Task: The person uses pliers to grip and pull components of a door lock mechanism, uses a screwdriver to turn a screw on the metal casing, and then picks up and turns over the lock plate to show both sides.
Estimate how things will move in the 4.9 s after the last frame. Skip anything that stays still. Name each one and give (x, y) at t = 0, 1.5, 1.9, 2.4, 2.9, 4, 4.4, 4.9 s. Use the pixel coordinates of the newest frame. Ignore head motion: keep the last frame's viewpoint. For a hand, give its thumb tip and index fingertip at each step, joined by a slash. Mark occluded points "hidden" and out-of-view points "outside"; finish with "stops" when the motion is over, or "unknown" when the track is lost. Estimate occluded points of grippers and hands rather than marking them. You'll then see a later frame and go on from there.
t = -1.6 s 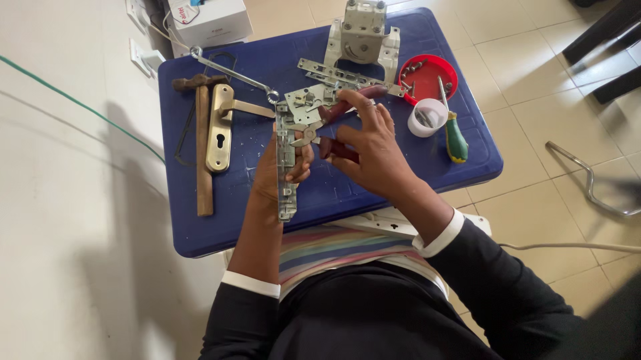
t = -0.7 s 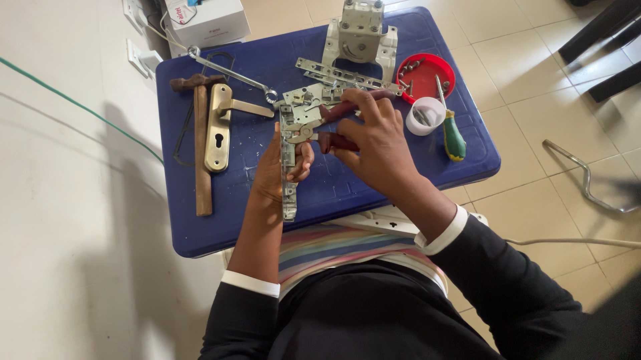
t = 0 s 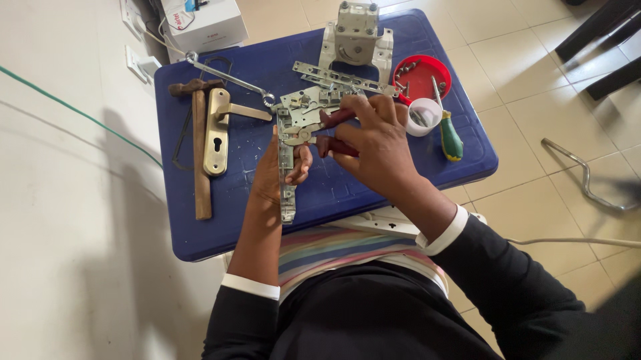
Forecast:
red-handled pliers: (324, 133) (328, 142) (329, 143) (328, 138) (327, 139) (337, 158) (338, 159) (338, 152)
right hand: (332, 157)/(338, 141) (343, 164)/(357, 157) (343, 169)/(356, 160) (344, 157)/(346, 148) (340, 160)/(348, 153) (339, 177)/(349, 162) (338, 176)/(354, 166) (354, 178)/(359, 163)

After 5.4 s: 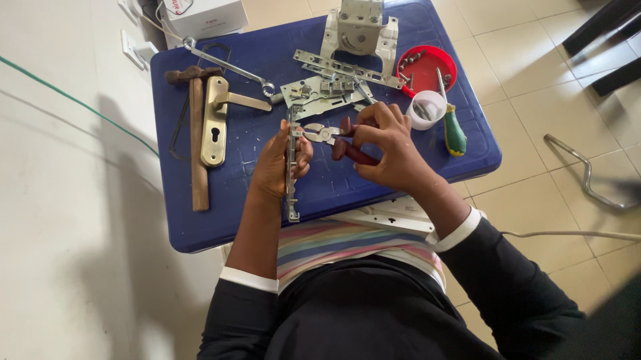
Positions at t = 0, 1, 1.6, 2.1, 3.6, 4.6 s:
right hand: (360, 168)/(360, 152) (365, 170)/(351, 144) stops

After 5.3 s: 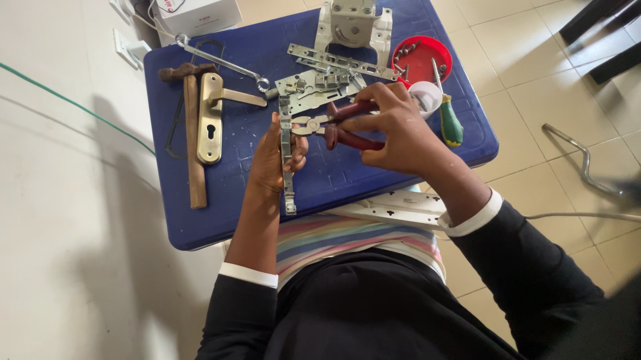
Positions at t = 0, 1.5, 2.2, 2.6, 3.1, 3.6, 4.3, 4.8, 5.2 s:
red-handled pliers: (332, 126) (328, 124) (328, 123) (330, 113) (330, 118) (320, 125) (312, 126) (313, 129) (325, 125)
right hand: (368, 155)/(347, 130) (357, 147)/(345, 102) (355, 141)/(344, 102) (350, 119)/(343, 95) (364, 133)/(347, 101) (330, 155)/(346, 116) (331, 171)/(335, 142) (316, 190)/(326, 149) (353, 163)/(341, 150)

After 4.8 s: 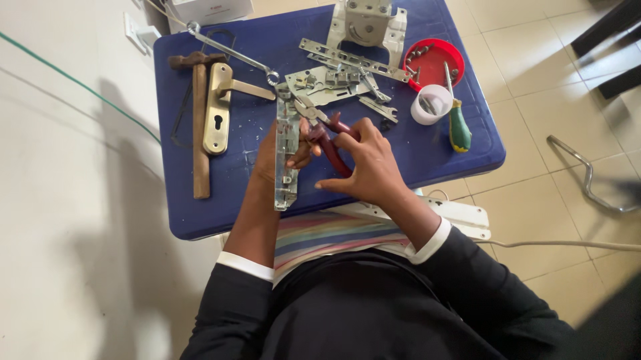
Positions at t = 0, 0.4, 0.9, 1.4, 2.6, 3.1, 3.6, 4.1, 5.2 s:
red-handled pliers: (324, 127) (337, 124) (340, 132) (345, 120) (344, 124) (334, 129) (323, 124) (331, 133) (326, 130)
long silver metal lock casing: (286, 148) (288, 147) (288, 145) (297, 139) (301, 139) (298, 133) (297, 135) stops
left hand: (292, 115)/(305, 131) (277, 102)/(301, 129) (296, 113)/(317, 126) (300, 108)/(320, 130) (302, 100)/(319, 133) (290, 96)/(311, 129) (287, 97)/(318, 120) (288, 100)/(308, 129) (284, 97)/(326, 127)
right hand: (323, 189)/(336, 148) (363, 164)/(351, 150) (363, 174)/(362, 153) (382, 158)/(372, 132) (365, 188)/(382, 139) (345, 194)/(366, 144) (319, 191)/(336, 136) (349, 183)/(344, 148) (327, 179)/(338, 159)

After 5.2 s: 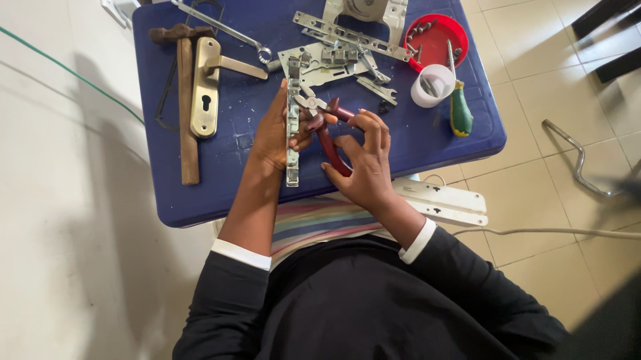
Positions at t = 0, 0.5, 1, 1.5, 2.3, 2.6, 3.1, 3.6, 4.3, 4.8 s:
red-handled pliers: (324, 114) (340, 115) (345, 106) (346, 106) (347, 104) (348, 102) (352, 101) (350, 105) stops
left hand: (280, 78)/(324, 111) (285, 83)/(308, 111) (290, 84)/(312, 118) (292, 84)/(313, 119) (292, 84)/(314, 119) (296, 87)/(315, 117) (296, 82)/(313, 116) stops
right hand: (325, 167)/(336, 146) (358, 167)/(354, 147) (378, 151)/(371, 129) (378, 148)/(371, 128) (379, 143)/(372, 115) (379, 142)/(377, 125) (386, 140)/(375, 83) (381, 152)/(371, 86) (382, 154)/(371, 88) (381, 150)/(382, 142)

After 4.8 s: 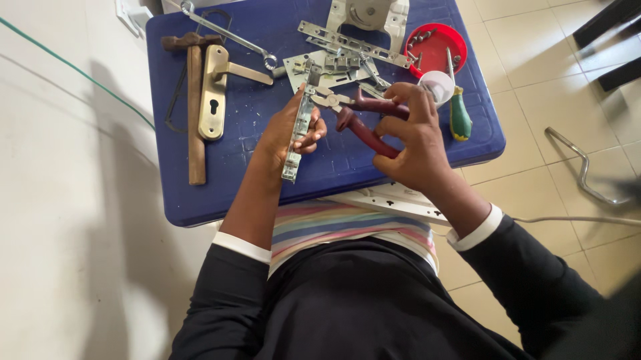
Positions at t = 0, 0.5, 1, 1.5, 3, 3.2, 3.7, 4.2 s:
red-handled pliers: (351, 109) (351, 109) (344, 155) (333, 157) (325, 153) (325, 152) (323, 160) (317, 163)
left hand: (299, 83)/(314, 119) (298, 82)/(315, 117) (297, 87)/(313, 112) (294, 86)/(309, 113) (312, 106)/(309, 110) (307, 103)/(307, 109) stops
right hand: (382, 150)/(383, 142) (381, 162)/(385, 154) (368, 184)/(382, 185) (364, 191)/(372, 185) (370, 180)/(378, 177) (372, 182)/(385, 179) (373, 178)/(381, 169) (358, 189)/(367, 183)

